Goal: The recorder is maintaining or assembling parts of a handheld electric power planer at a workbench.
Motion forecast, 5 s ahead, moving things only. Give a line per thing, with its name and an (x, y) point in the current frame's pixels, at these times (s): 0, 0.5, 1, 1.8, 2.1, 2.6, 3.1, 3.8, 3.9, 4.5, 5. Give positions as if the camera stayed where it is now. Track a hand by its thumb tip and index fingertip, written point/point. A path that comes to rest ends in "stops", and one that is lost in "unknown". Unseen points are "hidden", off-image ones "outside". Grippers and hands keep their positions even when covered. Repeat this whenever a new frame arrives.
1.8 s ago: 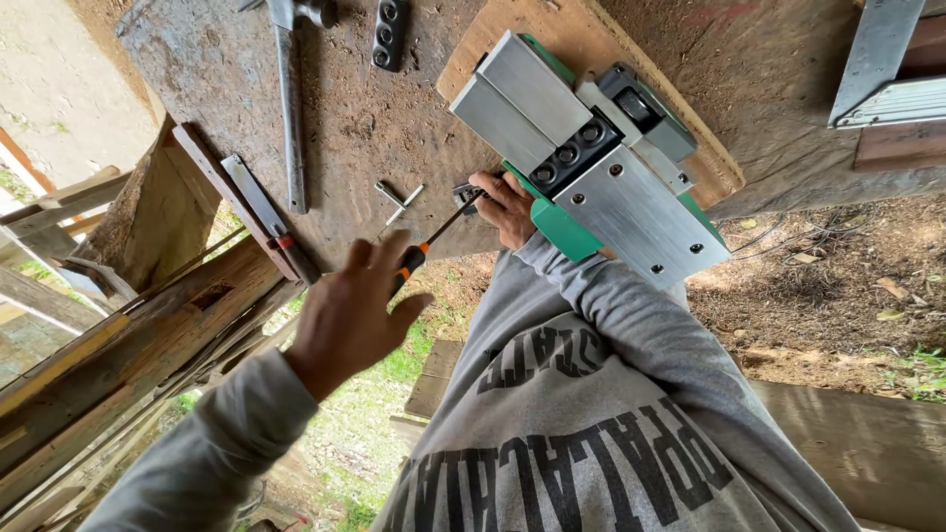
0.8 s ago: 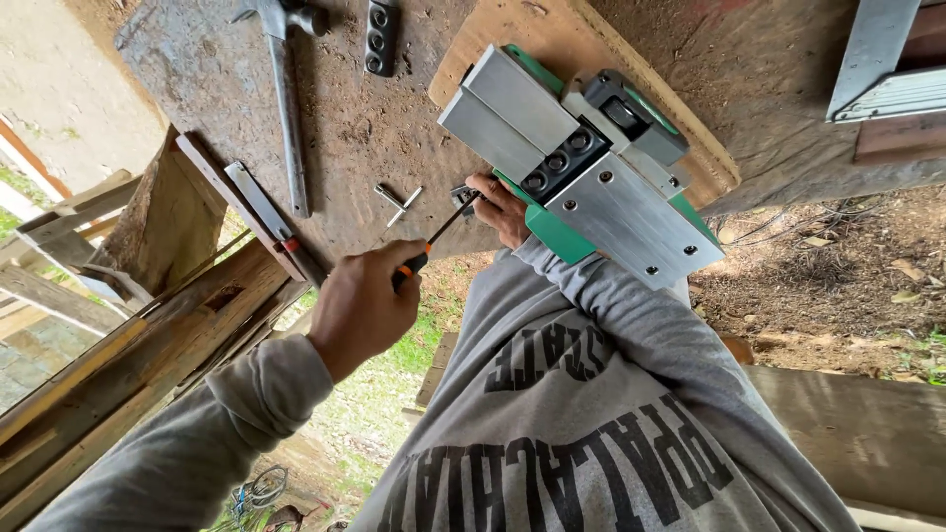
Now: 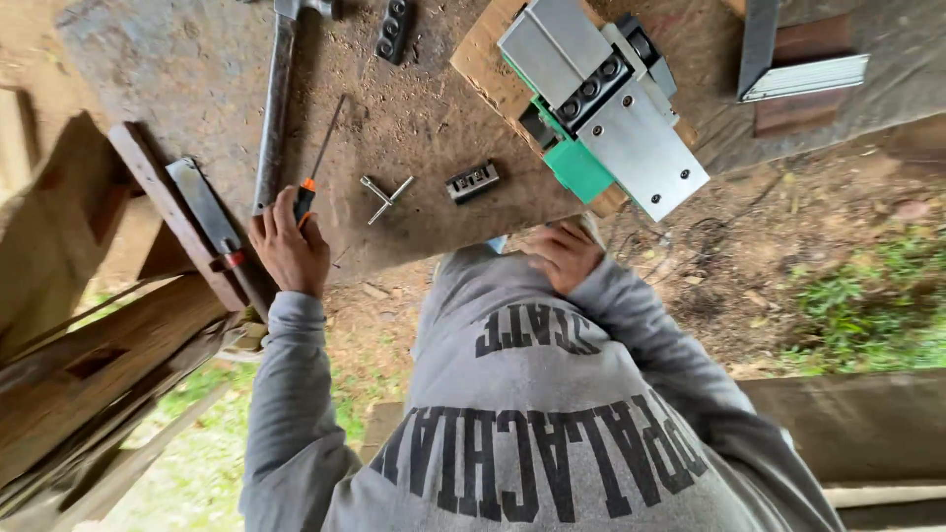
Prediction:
orange and black screwdriver: (312, 177) (300, 199) stops
black blade setting gauge block: (473, 183) (473, 183) (488, 191) (482, 194) (486, 198) (465, 238) (459, 222) (457, 227) (465, 220) (472, 191) (440, 188)
planer blade with metal adjusting plate: (471, 179) (471, 179) (484, 190) (472, 197) (474, 202) (445, 249) (438, 229) (435, 239) (442, 233) (423, 232) (435, 277)
left hand: (312, 216)/(293, 186) (470, 212)/(442, 163) (479, 211)/(468, 176) (472, 224)/(459, 186) (477, 237)/(459, 196) (466, 280)/(424, 214) (456, 262)/(409, 197) (451, 279)/(418, 211) (457, 275)/(437, 207) (414, 209)/(408, 207) (429, 297)/(429, 279)
right hand: (533, 262)/(528, 248) (581, 284)/(580, 267) (503, 210)/(502, 187) (494, 202)/(503, 166) (496, 194)/(510, 161) (482, 233)/(478, 200) (499, 201)/(482, 203) (485, 210)/(479, 186) (484, 207)/(486, 175) (472, 202)/(471, 176) (452, 250)/(462, 256)

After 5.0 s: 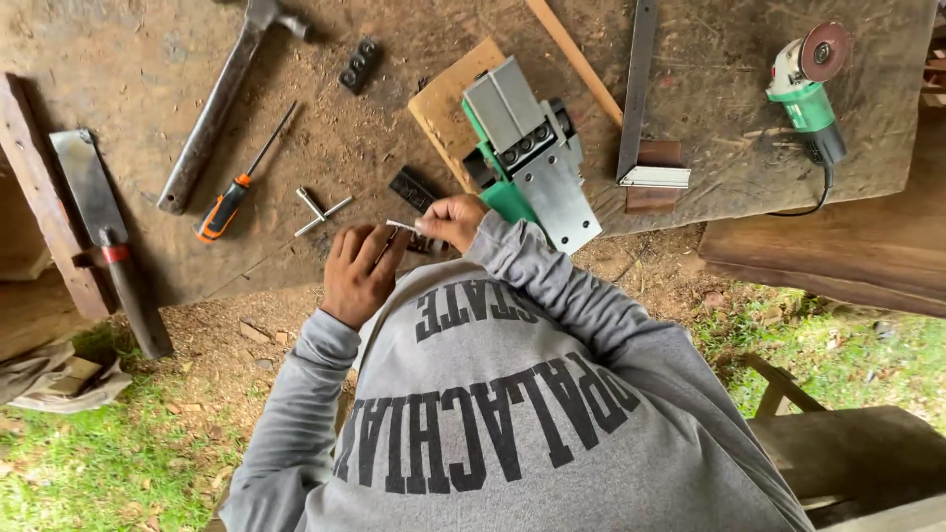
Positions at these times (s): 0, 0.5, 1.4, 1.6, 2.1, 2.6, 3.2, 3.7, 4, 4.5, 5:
green and silver power planer: (528, 155) (523, 142) (523, 141) (526, 135) (536, 130) (539, 128) (533, 126) (527, 130) (522, 143) (520, 148) (519, 150)
planer blade with metal adjusting plate: (411, 235) (401, 190) (516, 146) (514, 143) (522, 140) (524, 138) (520, 140) (522, 137) (517, 149) stops
left hand: (399, 256)/(409, 231) (415, 200)/(408, 192) (513, 147)/(514, 128) (527, 157)/(529, 127) (536, 149)/(541, 109) (546, 127)/(539, 119) (537, 138)/(538, 114) (524, 148)/(532, 117) (414, 89)/(404, 80) (359, 72)/(340, 43) (363, 63)/(341, 41)
right hand: (418, 225)/(425, 236) (564, 83)/(548, 76) (564, 96)/(546, 79) (568, 94)/(548, 76) (574, 92)/(555, 71) (575, 92)/(556, 70) (574, 95)/(553, 71) (567, 94)/(549, 77) (566, 100)/(548, 83) (561, 107)/(543, 87) (560, 107)/(543, 89)

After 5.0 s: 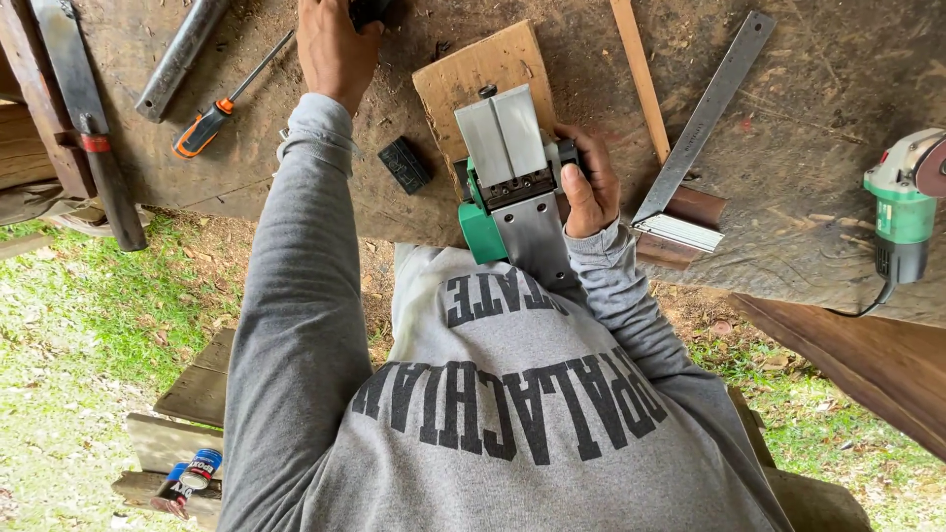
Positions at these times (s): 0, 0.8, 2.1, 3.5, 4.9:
green and silver power planer: (517, 192) (522, 185) (529, 178) (530, 176) (525, 170)
black three-bolt blade clamp plate: (372, 10) (506, 176) (542, 172) (546, 168) (540, 164)
left hand: (376, 22)/outside (492, 194)/(482, 162) (520, 203)/(520, 165) (522, 185)/(522, 161) (528, 181)/(521, 144)
right hand: (570, 166)/(562, 129) (573, 154)/(564, 118) (575, 153)/(564, 116) (573, 149)/(564, 114) (568, 150)/(577, 103)

